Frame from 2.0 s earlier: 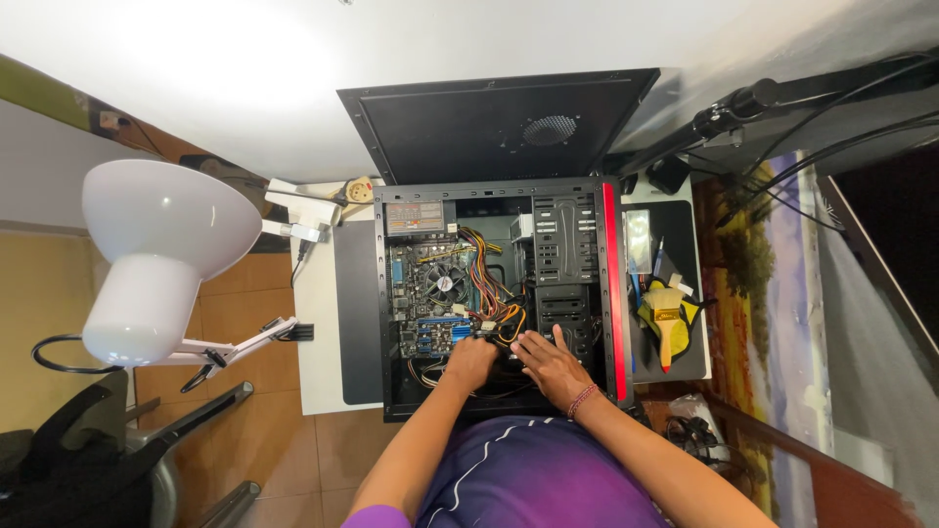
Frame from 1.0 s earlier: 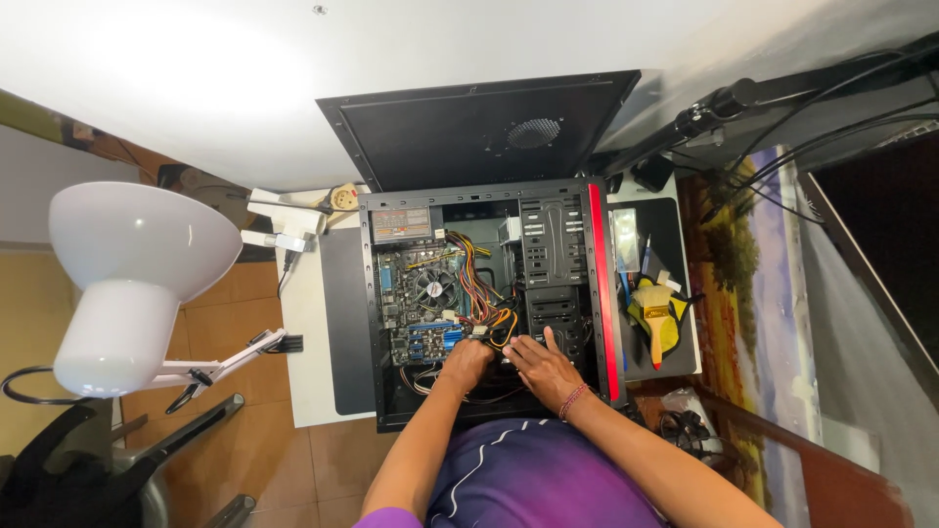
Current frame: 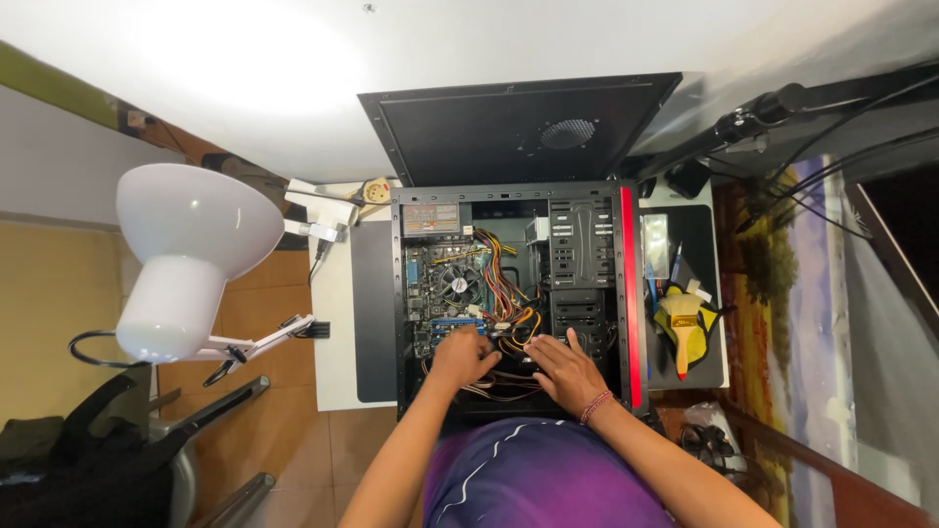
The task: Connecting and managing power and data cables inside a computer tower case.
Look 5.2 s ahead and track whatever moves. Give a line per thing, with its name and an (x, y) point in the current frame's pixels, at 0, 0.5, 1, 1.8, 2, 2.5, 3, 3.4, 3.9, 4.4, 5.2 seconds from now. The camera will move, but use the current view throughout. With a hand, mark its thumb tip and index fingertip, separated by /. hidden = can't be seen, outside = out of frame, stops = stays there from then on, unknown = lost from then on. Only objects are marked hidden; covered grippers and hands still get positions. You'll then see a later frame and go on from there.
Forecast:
bundle of thin multicolored front-panel wires: (491, 384) (499, 387) (478, 387) (447, 376) (434, 376) (498, 373) stops
left hand: (499, 358)/(484, 356) (500, 348)/(493, 353) (463, 340)/(462, 339) (405, 324)/(409, 316) (380, 314)/(369, 293) (375, 313)/(369, 297) (378, 313)/(373, 297) (380, 313)/(374, 298) (382, 313)/(374, 298) stops
right hand: (536, 376)/(526, 345) (536, 380)/(525, 348) (528, 376)/(523, 346) (447, 359)/(445, 349) (422, 350)/(421, 345) (419, 361)/(424, 363) (412, 356)/(416, 357) (417, 357)/(423, 360) (413, 354)/(417, 356) (414, 356)/(419, 359) (406, 356)/(409, 355)

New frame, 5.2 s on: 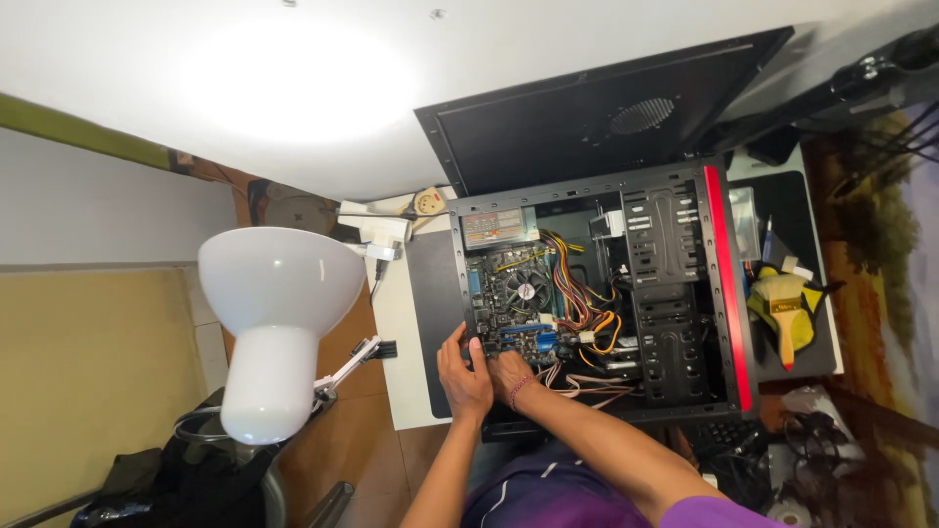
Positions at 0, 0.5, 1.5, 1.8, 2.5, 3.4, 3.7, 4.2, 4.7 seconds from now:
bundle of thin multicolored front-panel wires: (587, 386) (587, 386) (543, 385) (567, 389) (597, 364) (592, 366) (591, 368) (576, 366) (540, 396)
right hand: (486, 375)/(488, 373) (508, 379)/(506, 373) (573, 385)/(569, 377) (607, 377)/(597, 373) (669, 337)/(664, 323) (663, 347)/(659, 330) (657, 349)/(652, 332) (633, 332)/(607, 310) (535, 379)/(522, 372)

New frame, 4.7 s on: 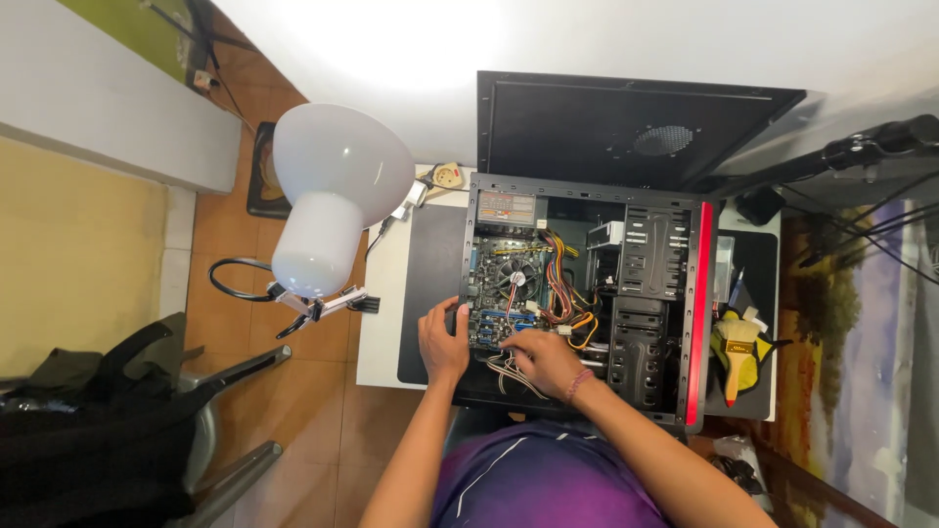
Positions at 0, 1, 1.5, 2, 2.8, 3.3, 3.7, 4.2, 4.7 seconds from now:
bundle of thin multicolored front-panel wires: (514, 374) (522, 377) (508, 376) (548, 377) (547, 377) (551, 366) stops
right hand: (516, 351)/(506, 342) (501, 358)/(505, 350) (505, 342)/(506, 340) (485, 343)/(489, 349) (490, 355)/(496, 347) (485, 354)/(488, 354) stops

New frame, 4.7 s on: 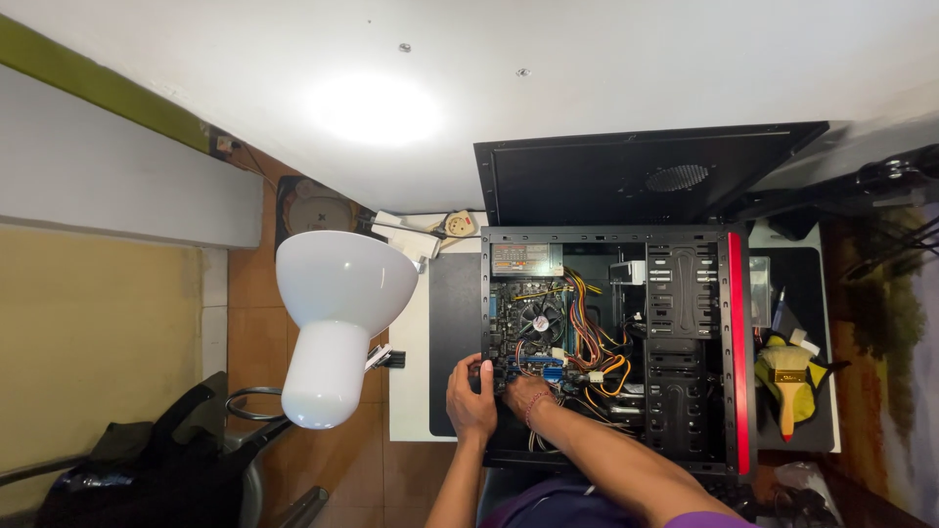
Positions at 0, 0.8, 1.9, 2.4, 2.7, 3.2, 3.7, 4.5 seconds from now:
bundle of thin multicolored front-panel wires: (584, 412) (571, 410) (581, 418) (561, 393) (540, 432) (559, 413) (609, 424) (563, 394)
left hand: (488, 362)/(481, 359) (487, 364)/(480, 361) (483, 362)/(475, 359) (482, 362)/(474, 357) (480, 361)/(472, 358) (482, 365)/(471, 358) (521, 415)/(519, 400) (582, 436)/(562, 416)
right hand: (516, 402)/(517, 404) (507, 394)/(511, 396) (524, 405)/(533, 398) (513, 403)/(520, 400) (512, 396)/(514, 396) (574, 376)/(572, 366) (640, 365)/(628, 349) (598, 354)/(594, 337)

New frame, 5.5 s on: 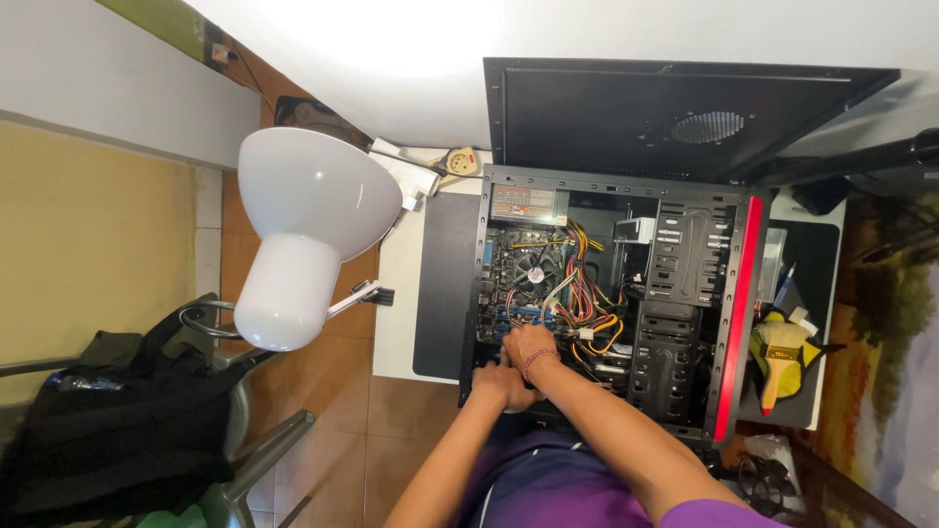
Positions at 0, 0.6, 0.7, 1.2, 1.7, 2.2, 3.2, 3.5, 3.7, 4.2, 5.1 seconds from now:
bundle of thin multicolored front-panel wires: (534, 323) (523, 320) (523, 319) (523, 318) (524, 322) (525, 320) (524, 320) (525, 319) (525, 321) (538, 376) (569, 388)
left hand: (543, 398)/(516, 376) (550, 394)/(521, 374) (548, 396)/(521, 372) (544, 392)/(520, 374) (546, 389)/(522, 367) (546, 391)/(522, 378) (543, 389)/(520, 380) (542, 390)/(522, 380) (546, 388)/(522, 373) (545, 385)/(528, 360) (543, 389)/(548, 363)
right hand: (515, 350)/(518, 349) (506, 355)/(514, 355) (509, 352)/(515, 353) (511, 354)/(514, 351) (514, 358)/(512, 353) (514, 358)/(514, 352) (510, 355)/(512, 350) (508, 353)/(511, 350) (512, 355)/(515, 350) (520, 348)/(520, 345) (621, 371)/(613, 359)

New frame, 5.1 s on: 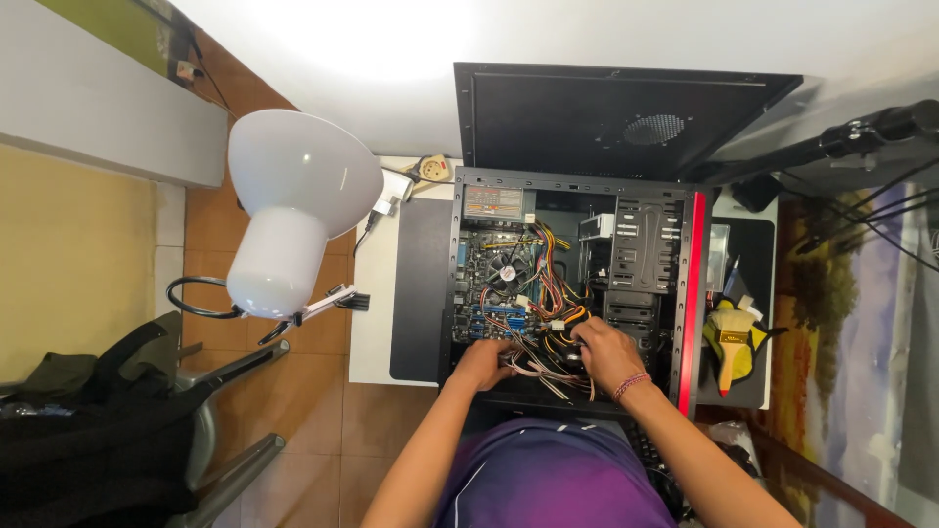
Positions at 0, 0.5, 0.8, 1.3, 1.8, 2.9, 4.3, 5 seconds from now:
bundle of thin multicolored front-panel wires: (537, 368) (542, 369) (546, 366) (554, 371) (553, 369) (515, 364) (502, 356) (502, 359)
left hand: (513, 372)/(517, 348) (512, 346)/(519, 347) (520, 345)/(516, 349) (522, 343)/(503, 343) (521, 340)/(512, 352) (510, 357)/(505, 358) (490, 338)/(498, 342) (476, 336)/(490, 345)
right hand: (584, 347)/(576, 336) (584, 354)/(575, 351) (582, 359)/(582, 351) (603, 370)/(603, 359) (605, 368)/(603, 356) (520, 355)/(522, 354) (517, 358)/(520, 358) (514, 352)/(516, 350)

